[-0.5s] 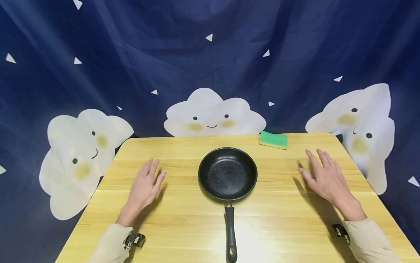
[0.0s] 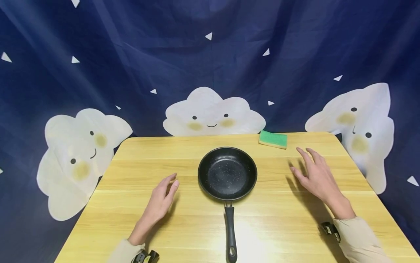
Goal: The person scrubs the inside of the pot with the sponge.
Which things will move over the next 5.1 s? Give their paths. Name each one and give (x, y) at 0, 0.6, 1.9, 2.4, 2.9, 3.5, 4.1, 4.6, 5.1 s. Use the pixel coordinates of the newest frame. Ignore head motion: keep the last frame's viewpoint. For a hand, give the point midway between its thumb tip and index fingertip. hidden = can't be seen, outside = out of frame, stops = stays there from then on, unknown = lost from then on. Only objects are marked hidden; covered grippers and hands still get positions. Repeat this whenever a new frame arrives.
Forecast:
left hand: (175, 179) (200, 197) (234, 227) stops
right hand: (295, 159) (286, 153) (270, 141) (270, 141) (270, 140) (271, 141) (275, 144) (273, 146) (270, 147)

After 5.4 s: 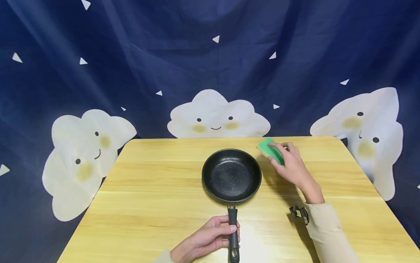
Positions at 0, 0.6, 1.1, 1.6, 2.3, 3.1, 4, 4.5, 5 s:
green and yellow sponge: (271, 150) (253, 160) (247, 168) (240, 174) (236, 181) (231, 186) (227, 189) (223, 189) (220, 187)
right hand: (269, 151) (252, 161) (245, 169) (240, 178) (235, 185) (231, 190) (226, 192) (222, 192) (218, 189)

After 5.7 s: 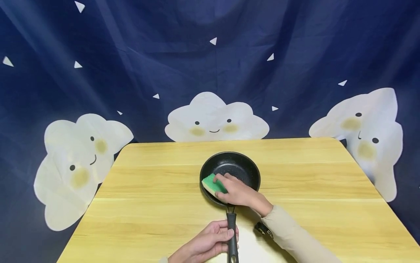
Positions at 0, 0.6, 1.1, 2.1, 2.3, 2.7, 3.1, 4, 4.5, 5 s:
green and yellow sponge: (215, 186) (214, 183) (215, 178) (220, 170) (221, 170) (224, 168) (229, 167) (239, 168) (242, 172) (241, 177)
right hand: (213, 189) (211, 183) (211, 177) (216, 172) (218, 172) (222, 171) (227, 170) (238, 172) (241, 176) (241, 182)

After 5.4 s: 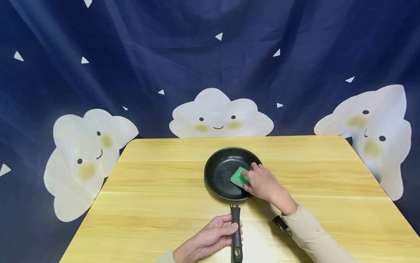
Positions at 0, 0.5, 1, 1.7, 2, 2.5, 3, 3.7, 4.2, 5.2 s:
green and yellow sponge: (243, 179) (240, 182) (236, 185) (227, 188) (225, 188) (221, 186) (218, 182) (219, 175) (221, 169) (230, 163)
right hand: (243, 182) (240, 186) (235, 190) (226, 191) (223, 190) (218, 186) (214, 181) (213, 172) (216, 167) (227, 165)

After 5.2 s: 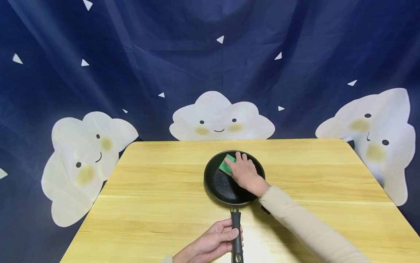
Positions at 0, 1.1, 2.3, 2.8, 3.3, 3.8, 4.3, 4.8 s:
green and yellow sponge: (231, 167) (245, 171) (243, 188) (240, 191) (237, 193) (234, 194) (231, 194) (227, 194)
right hand: (228, 169) (241, 173) (243, 192) (239, 194) (236, 196) (231, 198) (227, 197) (222, 194)

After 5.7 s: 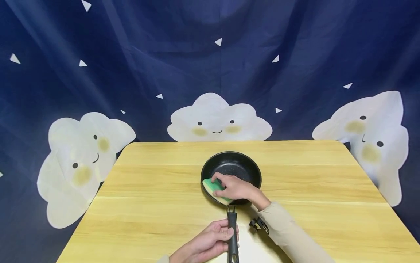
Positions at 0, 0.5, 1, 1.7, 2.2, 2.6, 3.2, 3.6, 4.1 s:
green and yellow sponge: (217, 190) (216, 187) (215, 183) (219, 175) (222, 170) (226, 168) (233, 168) (236, 171) (236, 176)
right hand: (212, 189) (209, 185) (208, 179) (212, 172) (218, 171) (222, 169) (231, 170) (234, 175) (235, 180)

